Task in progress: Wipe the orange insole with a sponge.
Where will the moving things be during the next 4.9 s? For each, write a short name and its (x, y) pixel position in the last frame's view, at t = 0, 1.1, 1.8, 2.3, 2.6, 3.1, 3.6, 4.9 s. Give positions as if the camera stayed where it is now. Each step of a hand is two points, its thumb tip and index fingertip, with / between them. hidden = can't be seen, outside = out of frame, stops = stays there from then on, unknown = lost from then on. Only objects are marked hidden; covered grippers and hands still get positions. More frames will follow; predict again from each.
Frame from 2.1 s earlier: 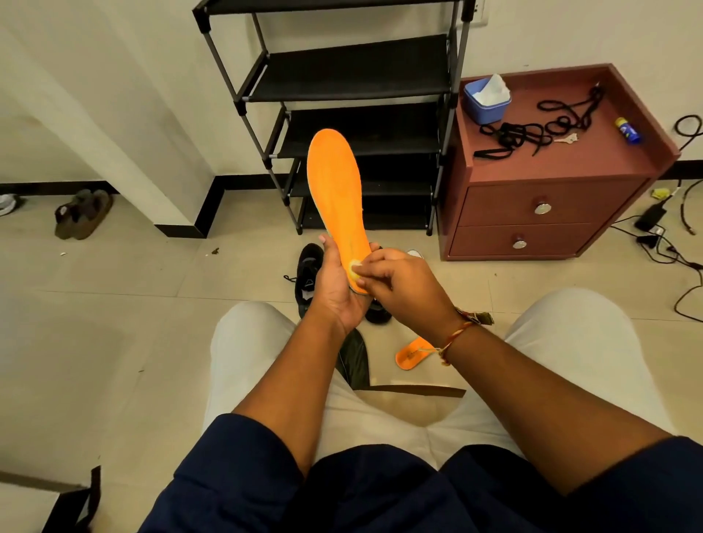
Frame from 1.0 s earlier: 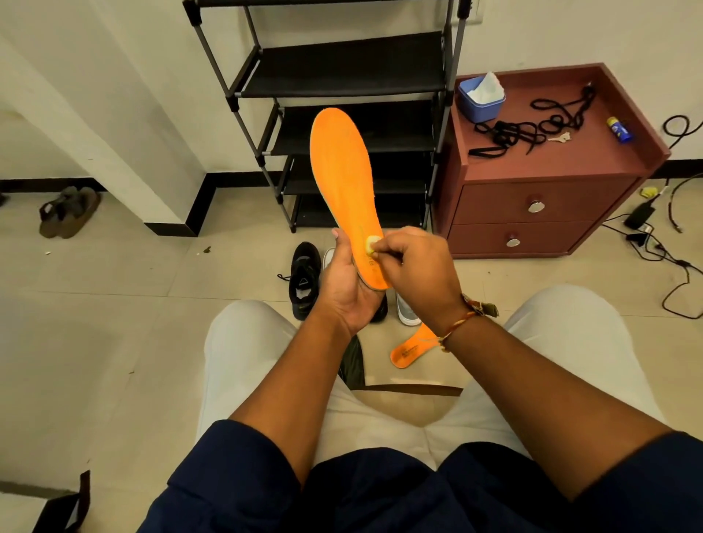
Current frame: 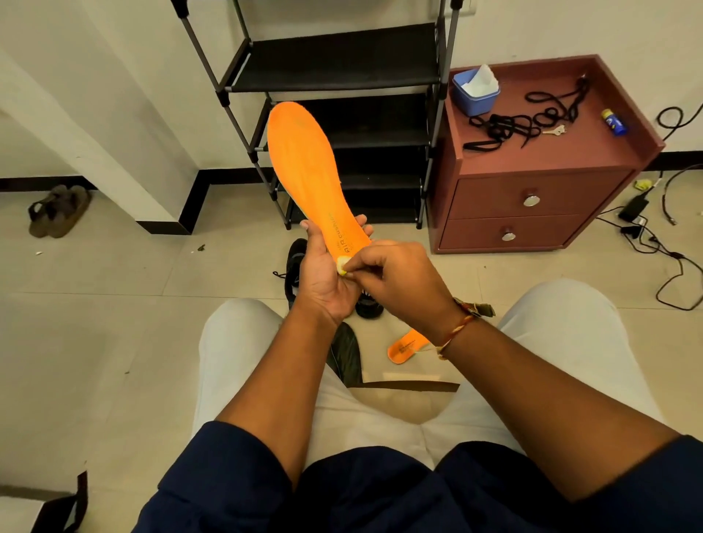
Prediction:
orange insole: (316, 189) (370, 194) (377, 211) (378, 214) (406, 241) (400, 228) (397, 234) (385, 252)
small yellow sponge: (344, 265) (375, 226) (387, 230) (361, 258) (414, 207) (418, 206) (413, 213) (402, 184)
left hand: (307, 223)/(361, 224) (348, 233)/(387, 236) (349, 231)/(386, 239) (342, 230)/(391, 242) (376, 241)/(417, 265) (367, 236)/(407, 251) (367, 233)/(402, 245) (353, 227)/(412, 242)
right hand: (353, 274)/(348, 266) (383, 233)/(381, 232) (395, 233)/(384, 207) (371, 266)/(367, 264) (424, 215)/(420, 209) (422, 214)/(420, 211) (415, 222)/(416, 209) (407, 192)/(404, 188)

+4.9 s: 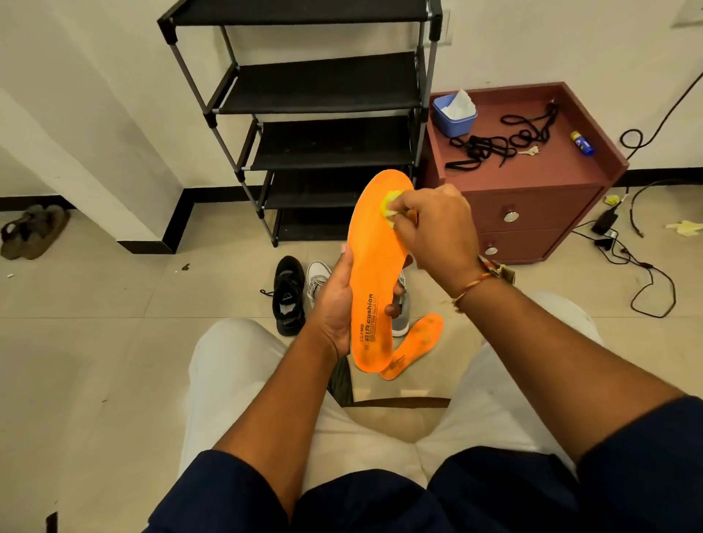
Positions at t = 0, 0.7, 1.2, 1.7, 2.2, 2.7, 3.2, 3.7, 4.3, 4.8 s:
orange insole: (376, 270) (365, 231) (363, 272) (358, 256) (373, 269) (372, 291) (370, 290) (368, 289) stops
small yellow sponge: (390, 204) (348, 250) (352, 233) (370, 256) (408, 188) (388, 202) (388, 173) (381, 178) (352, 203) (376, 187)
left hand: (343, 247)/(402, 260) (344, 240)/(393, 249) (349, 241)/(394, 259) (336, 239)/(384, 247) (345, 242)/(404, 256) (333, 238)/(385, 249) (332, 236)/(388, 247) (330, 236)/(386, 246) (325, 239)/(377, 243) (321, 236)/(381, 244)
right hand: (395, 212)/(392, 208) (352, 263)/(344, 259) (358, 244)/(352, 241) (375, 271)/(369, 266) (410, 196)/(406, 189) (393, 212)/(388, 199) (393, 182)/(389, 173) (386, 185)/(382, 176) (359, 215)/(353, 209) (380, 198)/(377, 190)

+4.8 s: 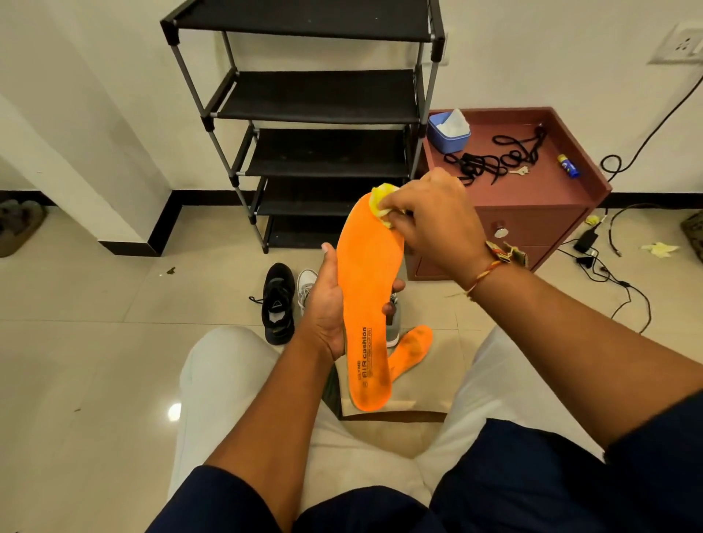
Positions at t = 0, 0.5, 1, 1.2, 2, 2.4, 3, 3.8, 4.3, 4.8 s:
orange insole: (367, 300) (365, 297) (356, 280) (370, 294) (352, 281) (336, 268) (340, 229) (321, 218) (350, 219) (356, 217)
small yellow sponge: (382, 200) (376, 228) (358, 295) (373, 223) (352, 249) (358, 307) (356, 253) (360, 274) (361, 252) (366, 250)
left hand: (325, 246)/(385, 257) (327, 245)/(377, 253) (309, 246)/(365, 249) (321, 249)/(375, 254) (298, 249)/(347, 244) (282, 251)/(330, 240) (328, 256)/(374, 248) (308, 247)/(363, 244) (330, 252)/(379, 247) (334, 252)/(378, 249)
right hand: (386, 212)/(382, 204) (383, 244)/(378, 235) (364, 308)/(360, 303) (379, 231)/(375, 230) (358, 258)/(353, 255) (370, 317)/(360, 313) (361, 262)/(355, 254) (364, 286)/(361, 282) (365, 258)/(361, 257) (372, 260)/(369, 258)

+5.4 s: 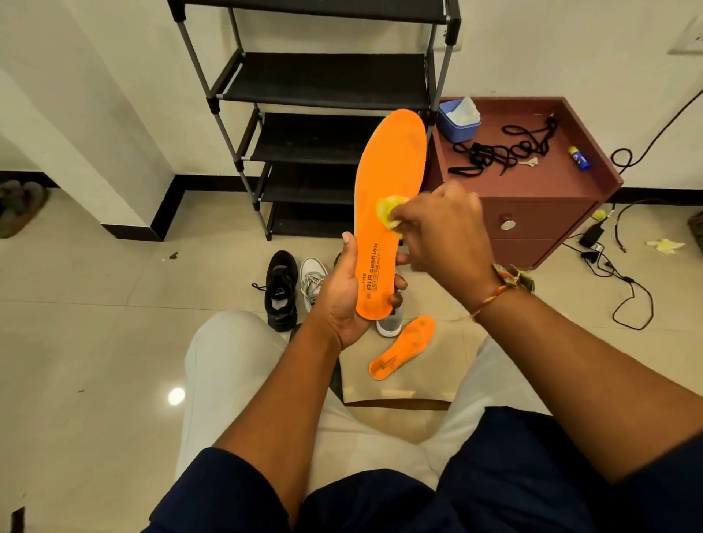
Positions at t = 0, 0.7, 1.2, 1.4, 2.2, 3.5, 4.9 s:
orange insole: (379, 214) (393, 226) (377, 216) (380, 218) (367, 253) (373, 260) (370, 254)
small yellow sponge: (390, 211) (405, 190) (394, 202) (399, 196) (378, 213) (385, 166) (391, 198)
left hand: (348, 235)/(399, 245) (351, 236)/(405, 252) (343, 234)/(397, 245) (348, 236)/(391, 243) (328, 232)/(388, 237) (350, 227)/(404, 239) (340, 227)/(401, 240)
right hand: (400, 220)/(392, 217) (416, 199)/(408, 191) (400, 214)/(394, 206) (403, 207)/(399, 199) (381, 226)/(375, 220) (385, 179)/(386, 174) (393, 212)/(389, 207)

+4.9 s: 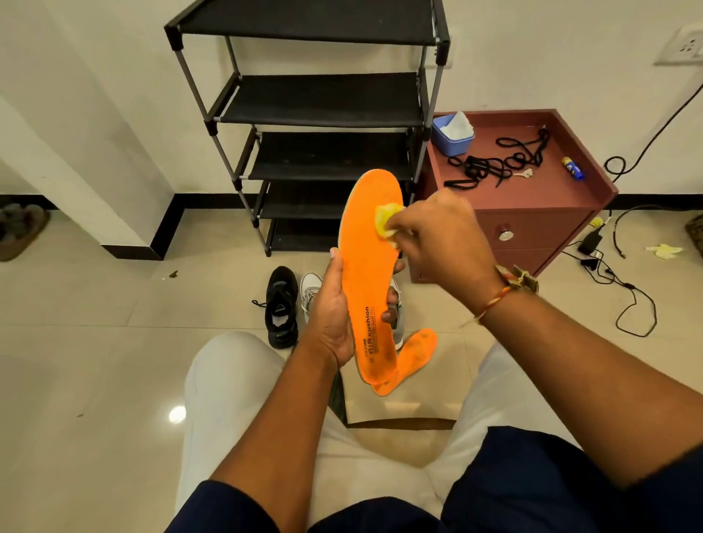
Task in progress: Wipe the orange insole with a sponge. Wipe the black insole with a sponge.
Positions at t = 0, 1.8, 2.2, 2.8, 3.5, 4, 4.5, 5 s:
orange insole: (368, 275) (334, 280) (358, 298) (384, 358) (376, 375) stops
small yellow sponge: (388, 219) (373, 305) (411, 289) (391, 348) (386, 373) (377, 374) (369, 374) (365, 314)
black insole with yellowish streaks: (338, 399) (338, 399) (338, 399) (338, 399) (338, 399) (326, 395) (325, 397) (334, 336)
left hand: (337, 249)/(399, 260) (303, 272)/(321, 274) (343, 295)/(349, 291) (376, 343)/(376, 342) (342, 374)/(326, 372) (340, 384)/(312, 388) (335, 385)/(311, 390) (334, 326)/(324, 334)
right hand: (390, 233)/(386, 227) (375, 311)/(375, 309) (409, 290)/(415, 294) (389, 343)/(394, 349) (380, 370)/(380, 371) (370, 373)/(370, 373) (363, 374)/(363, 374) (362, 315)/(364, 307)

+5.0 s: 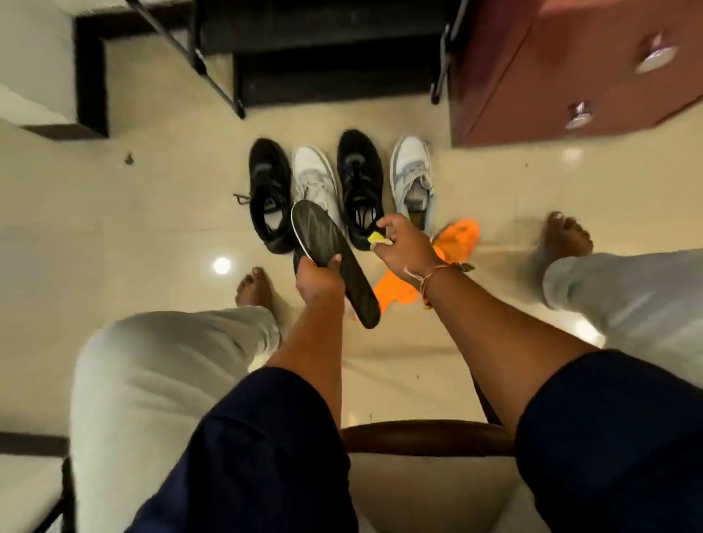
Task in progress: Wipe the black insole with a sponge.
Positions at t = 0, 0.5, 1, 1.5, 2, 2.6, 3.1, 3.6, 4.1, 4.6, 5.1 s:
small yellow sponge: (378, 238) (409, 252) (468, 284) (366, 359) (370, 332) (365, 353) (366, 353) (334, 379) (398, 315) (331, 393) (295, 425)
black insole with yellowish streaks: (337, 262) (335, 239) (406, 281) (316, 247) (319, 242) (336, 238) (353, 239) (318, 236) (372, 229) (239, 230) (258, 229)
left hand: (335, 255)/(323, 262) (296, 224)/(321, 225) (337, 331)/(445, 328) (278, 301)/(374, 264) (288, 300)/(379, 266) (295, 299)/(388, 273) (305, 305)/(403, 278) (283, 296)/(387, 286) (315, 308)/(417, 292) (236, 285)/(349, 278) (257, 293)/(377, 302)
right hand: (373, 243)/(377, 225) (392, 265)/(411, 229) (465, 296)/(462, 275) (389, 361)/(364, 323) (371, 355)/(365, 287) (402, 357)/(378, 327) (365, 371)/(373, 354) (351, 393)/(325, 367) (409, 338)/(395, 307) (348, 410)/(336, 396) (322, 438)/(297, 430)

